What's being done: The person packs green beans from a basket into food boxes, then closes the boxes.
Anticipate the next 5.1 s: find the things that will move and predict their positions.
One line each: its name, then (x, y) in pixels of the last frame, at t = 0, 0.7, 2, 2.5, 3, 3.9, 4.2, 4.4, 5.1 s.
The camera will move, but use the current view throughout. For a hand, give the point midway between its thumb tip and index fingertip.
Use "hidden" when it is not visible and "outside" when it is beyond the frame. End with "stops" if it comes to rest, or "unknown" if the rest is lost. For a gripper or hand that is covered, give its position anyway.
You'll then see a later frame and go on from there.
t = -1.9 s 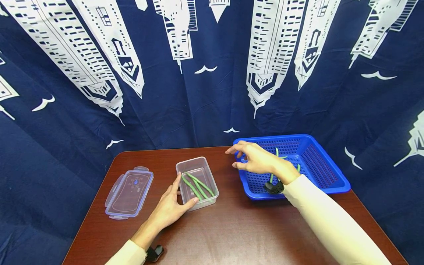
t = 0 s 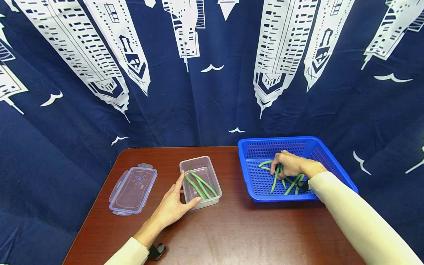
green bean: (276, 177) (275, 170) (270, 162) (265, 160) (258, 160) (239, 162) (233, 163) (227, 164) (211, 168)
right hand: (281, 178) (279, 173) (274, 163) (269, 161) (263, 161) (243, 164) (236, 164) (231, 165) (213, 168)

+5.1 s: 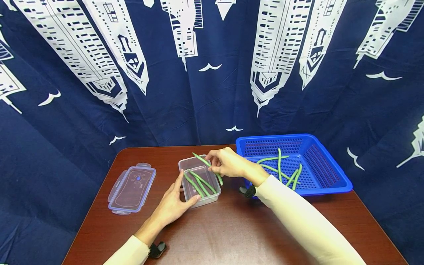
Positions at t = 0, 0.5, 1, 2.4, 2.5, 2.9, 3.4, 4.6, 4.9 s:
green bean: (210, 166) (204, 170) (200, 175) (197, 184) stops
right hand: (212, 166) (206, 170) (202, 174) (208, 168) (210, 167) (223, 162) (243, 157) (277, 157) (279, 160)

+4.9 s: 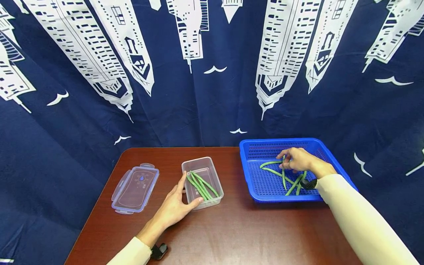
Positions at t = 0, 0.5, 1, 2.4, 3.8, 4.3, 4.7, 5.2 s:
green bean: (283, 171) (282, 169) (282, 169) (275, 168) (257, 164) (246, 167) (239, 166) (228, 166)
right hand: (283, 163) (283, 170) (284, 171) (276, 161) (256, 158) (245, 161) (237, 160) (227, 161)

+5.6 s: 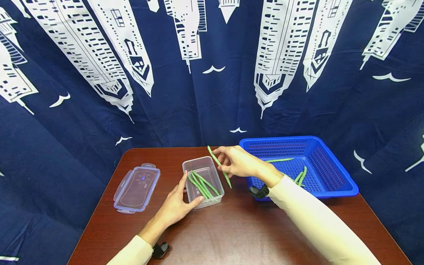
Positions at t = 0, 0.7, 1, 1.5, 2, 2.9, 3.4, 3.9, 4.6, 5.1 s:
green bean: (221, 166) (210, 172) (207, 176) (203, 180) stops
right hand: (220, 161) (209, 168) (207, 171) (205, 173) (206, 172) (226, 163) (246, 157) (268, 155) (283, 173) (288, 174)

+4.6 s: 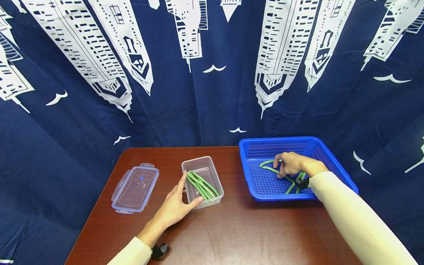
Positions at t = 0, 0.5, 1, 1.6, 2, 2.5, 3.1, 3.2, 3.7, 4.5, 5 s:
green bean: (281, 174) (282, 174) (283, 172) (282, 166) (278, 163) (272, 162) (257, 162) (256, 163) (240, 168) (218, 174) (211, 173)
right hand: (282, 173) (288, 174) (287, 172) (286, 164) (280, 161) (275, 161) (260, 159) (256, 160) (242, 165) (220, 171) (213, 171)

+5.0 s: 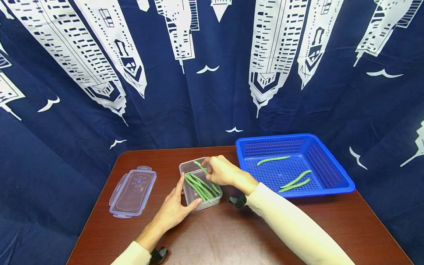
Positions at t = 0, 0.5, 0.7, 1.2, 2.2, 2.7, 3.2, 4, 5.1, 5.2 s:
green bean: (207, 174) (206, 180) stops
green bean: (274, 159) (274, 159) (274, 159) (274, 159) (274, 159) (274, 159) (271, 160) (271, 165) (263, 162) (261, 160)
right hand: (209, 171) (208, 172) (209, 171) (217, 165) (259, 157) (270, 159) (273, 162) (278, 165) (272, 160) (270, 158)

